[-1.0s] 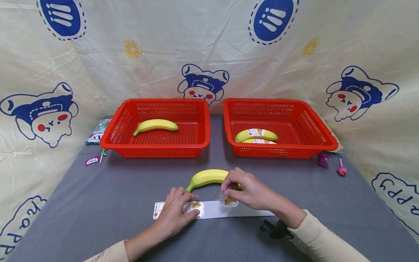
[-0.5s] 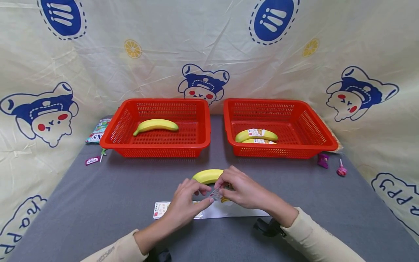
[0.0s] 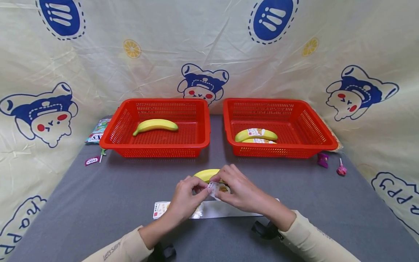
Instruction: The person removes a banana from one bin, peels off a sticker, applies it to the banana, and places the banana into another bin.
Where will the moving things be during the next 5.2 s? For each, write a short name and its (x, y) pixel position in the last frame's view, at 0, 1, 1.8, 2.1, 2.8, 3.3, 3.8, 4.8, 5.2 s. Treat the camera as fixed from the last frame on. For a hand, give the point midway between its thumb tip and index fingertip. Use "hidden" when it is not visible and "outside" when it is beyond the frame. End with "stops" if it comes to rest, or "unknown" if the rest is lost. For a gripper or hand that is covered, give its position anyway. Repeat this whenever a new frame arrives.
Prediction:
white banana-print sticker: (219, 190) (219, 174) (219, 171) (219, 173) stops
left hand: (218, 189) (219, 174) (220, 169) (220, 171) (219, 170) (219, 172) (220, 168) (223, 173) (220, 174)
right hand: (220, 187) (235, 176) (233, 172) (234, 174) (234, 173) (233, 173) (231, 170) (226, 175) (229, 175)

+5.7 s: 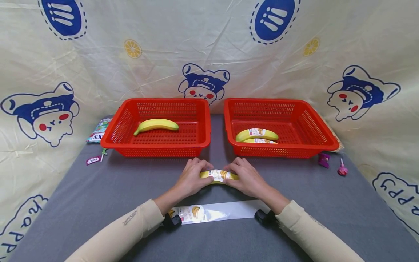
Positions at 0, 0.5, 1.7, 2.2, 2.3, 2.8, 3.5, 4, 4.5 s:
yellow banana: (219, 177) (219, 176) (218, 178) (219, 177) (219, 178) (219, 179) (218, 179) (217, 179) (229, 157)
white banana-print sticker: (219, 175) (219, 175) (218, 176) (218, 176) (218, 176) (218, 176) (218, 177) (219, 177) (232, 155)
left hand: (220, 173) (223, 175) (219, 176) (220, 176) (219, 176) (214, 177) (208, 182) (208, 179) (216, 157)
right hand: (230, 176) (228, 177) (225, 176) (231, 175) (231, 175) (251, 164) (285, 146) stops

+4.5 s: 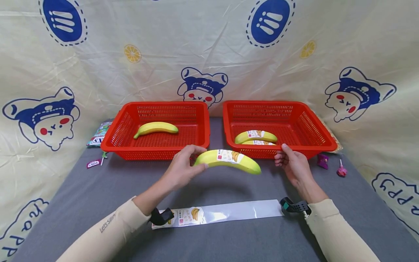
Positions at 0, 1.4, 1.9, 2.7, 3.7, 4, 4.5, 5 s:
yellow banana: (227, 158) (265, 129) (262, 135) stops
white banana-print sticker: (230, 156) (265, 127) (264, 133) stops
left hand: (215, 158) (256, 132) (257, 135) (254, 130) (169, 114) (159, 113) (155, 114) (156, 110)
right hand: (284, 147) (285, 148) (285, 148) (281, 148) (218, 148) (211, 138) stops

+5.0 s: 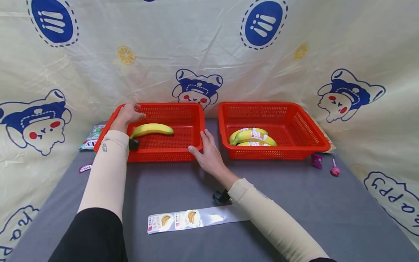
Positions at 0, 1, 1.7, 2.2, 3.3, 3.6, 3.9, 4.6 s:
yellow banana: (151, 129) (152, 129) (153, 130) (156, 118) (175, 103) (176, 145) (170, 171) (201, 179)
left hand: (151, 111) (153, 130) (154, 133) (156, 121) (167, 112) (168, 151) (166, 176) (200, 179)

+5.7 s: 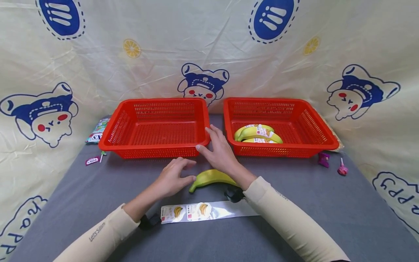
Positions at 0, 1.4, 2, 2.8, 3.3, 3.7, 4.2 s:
white banana-print sticker: (199, 211) (199, 211) (199, 211) (197, 212) (198, 211) (207, 203) (223, 194)
left hand: (203, 171) (190, 211) (190, 210) (190, 211) (190, 211) (190, 211) (202, 197)
right hand: (209, 138) (198, 208) (198, 209) (199, 207) (201, 208) (210, 203) (225, 190)

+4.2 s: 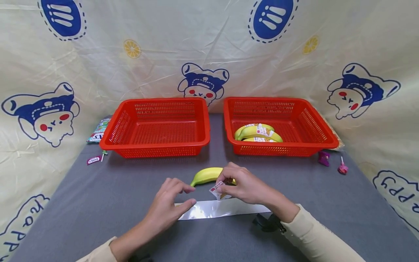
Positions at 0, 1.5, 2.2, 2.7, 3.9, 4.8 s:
white banana-print sticker: (221, 191) (214, 173) (215, 170) (218, 170) (221, 171) (221, 172)
left hand: (202, 196) (210, 177) (211, 169) (216, 170) stops
right hand: (224, 189) (226, 176) (231, 174) (232, 172) (236, 170) (235, 171)

